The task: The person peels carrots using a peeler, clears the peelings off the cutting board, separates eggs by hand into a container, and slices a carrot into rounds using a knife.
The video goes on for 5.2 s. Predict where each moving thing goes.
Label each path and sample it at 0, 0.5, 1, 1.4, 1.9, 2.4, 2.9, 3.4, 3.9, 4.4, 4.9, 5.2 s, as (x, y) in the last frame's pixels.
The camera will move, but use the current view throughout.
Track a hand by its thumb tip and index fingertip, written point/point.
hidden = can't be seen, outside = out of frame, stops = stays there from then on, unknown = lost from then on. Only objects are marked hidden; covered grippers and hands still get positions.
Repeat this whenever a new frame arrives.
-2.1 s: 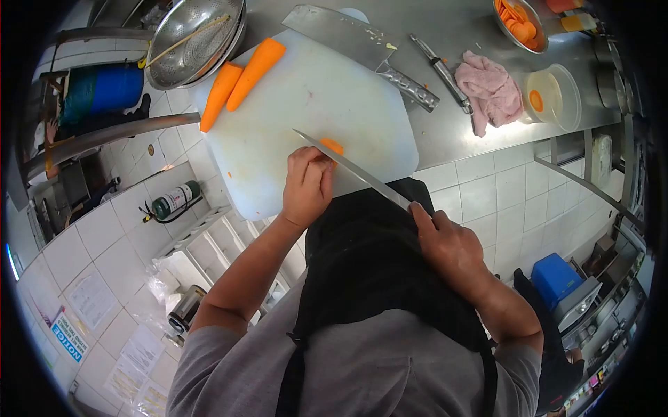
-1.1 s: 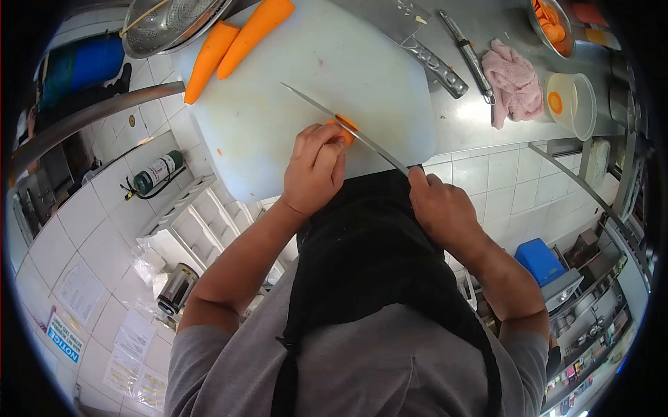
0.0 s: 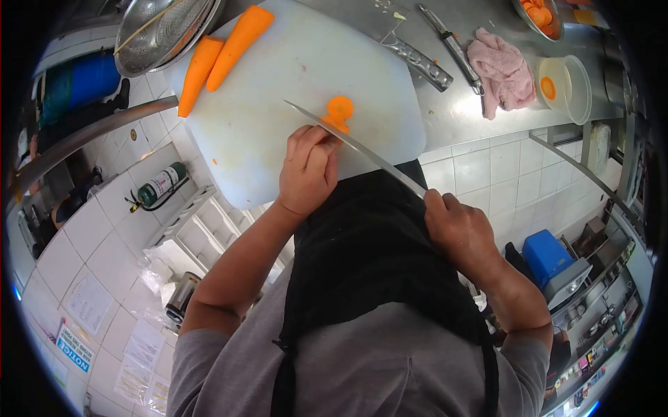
long slicing knife: (378, 161) (372, 153) (364, 147) (366, 151) (376, 164) (366, 153) (361, 149) (371, 160) (356, 140) (369, 159) (365, 151) (369, 159)
right hand: (436, 209)/(436, 203) (424, 199)/(428, 191) (418, 191)/(417, 182) (419, 194)/(422, 187) (434, 211)/(434, 201) (420, 197)/(422, 189) (414, 191)/(416, 183) (427, 205)/(428, 196) (409, 180)/(410, 172) (424, 203)/(426, 194) (416, 193)/(419, 184) (423, 203)/(427, 196)

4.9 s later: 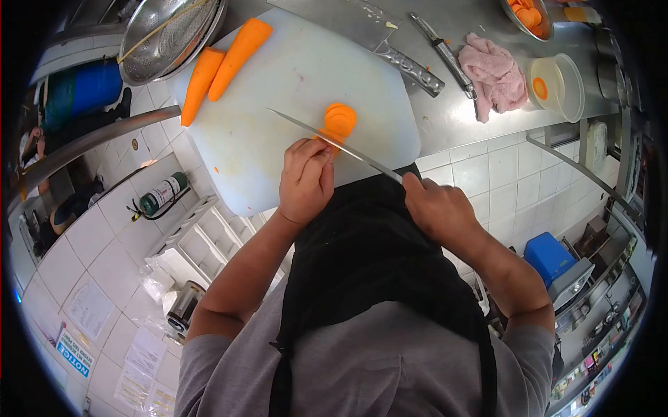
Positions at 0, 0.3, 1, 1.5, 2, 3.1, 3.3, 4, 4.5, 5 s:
long slicing knife: (361, 157) (365, 165) (360, 164) (352, 151) (361, 165) (406, 139) (410, 142) (393, 135) (407, 137) (400, 155)
peeled carrot: (327, 147) (326, 145) (325, 145) (327, 147) (325, 146) (314, 168) (314, 168) (314, 168) (320, 158) (325, 152)
left hand: (328, 158)/(330, 152) (328, 158)/(331, 152) (328, 158)/(329, 152) (327, 156)/(328, 154) (327, 160)/(329, 153) (319, 134)/(310, 125) (320, 130)/(315, 124) outside (309, 168)/(307, 160) (318, 158)/(318, 153)
right hand: (412, 197)/(414, 188) (419, 206)/(422, 199) (416, 203)/(419, 196) (406, 187)/(404, 177) (420, 205)/(419, 196) (441, 204)/(450, 205) (442, 206)/(450, 206) (432, 199)/(441, 198) (437, 202)/(446, 202) (432, 211)/(441, 211)

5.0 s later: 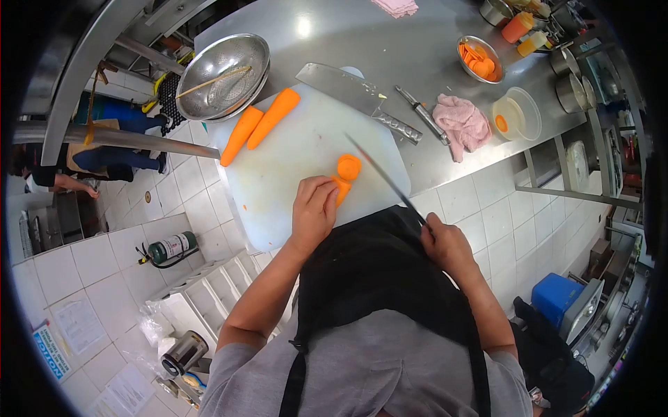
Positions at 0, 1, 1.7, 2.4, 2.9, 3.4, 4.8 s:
long slicing knife: (395, 188) (371, 201) (357, 190) (354, 192) (355, 194) (353, 192) (347, 191)
right hand: (424, 229)/(432, 227) (416, 230)/(417, 223) (396, 213)/(398, 207) (397, 217)/(397, 212) (399, 220)/(399, 213) (398, 219)/(397, 214) (390, 217)/(391, 210)

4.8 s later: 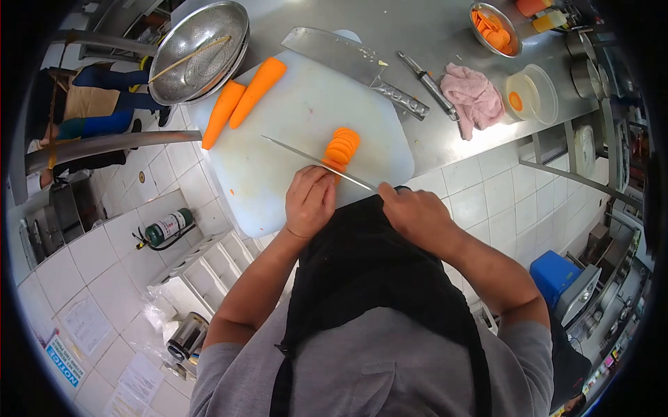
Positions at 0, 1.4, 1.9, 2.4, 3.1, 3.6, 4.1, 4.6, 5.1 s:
right hand: (391, 204)/(393, 197) (395, 208)/(394, 202) (390, 205)/(391, 200) (387, 202)/(386, 196) (394, 211)/(394, 206) (394, 211)/(393, 206) (384, 202)/(385, 197) (398, 216)/(398, 210) (381, 199)/(383, 194)

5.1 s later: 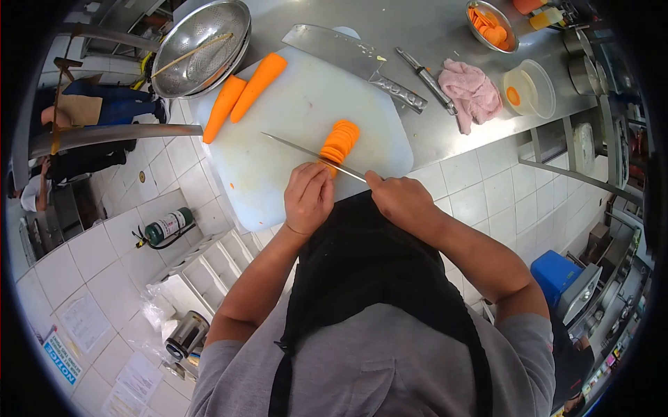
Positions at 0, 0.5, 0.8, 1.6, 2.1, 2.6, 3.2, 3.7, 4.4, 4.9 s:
long slicing knife: (336, 167) (346, 177) (338, 169) (339, 171) (345, 179) (336, 168) (338, 176) (336, 175) (341, 175) (339, 180)
right hand: (380, 191)/(382, 186) (396, 206)/(397, 200) (383, 195)/(383, 189) (384, 196)/(384, 192) (396, 208)/(397, 202) (381, 191)/(383, 187) (388, 202)/(388, 197) (386, 202)/(386, 197) (387, 201)/(387, 196) (390, 206)/(389, 201)

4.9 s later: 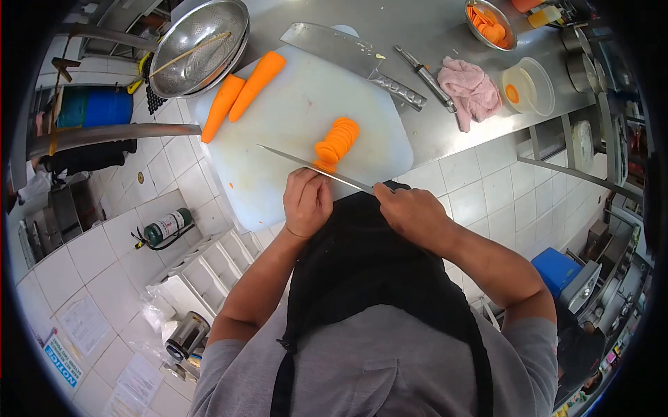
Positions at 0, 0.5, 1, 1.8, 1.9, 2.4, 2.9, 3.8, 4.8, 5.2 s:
right hand: (390, 204)/(389, 199) (389, 202)/(389, 198) (382, 200)/(384, 196) (389, 206)/(389, 201) (383, 201)/(384, 197) (392, 211)/(395, 206) (374, 197)/(375, 193) (373, 199)/(376, 194) (374, 201)/(376, 195) (390, 213)/(391, 208)

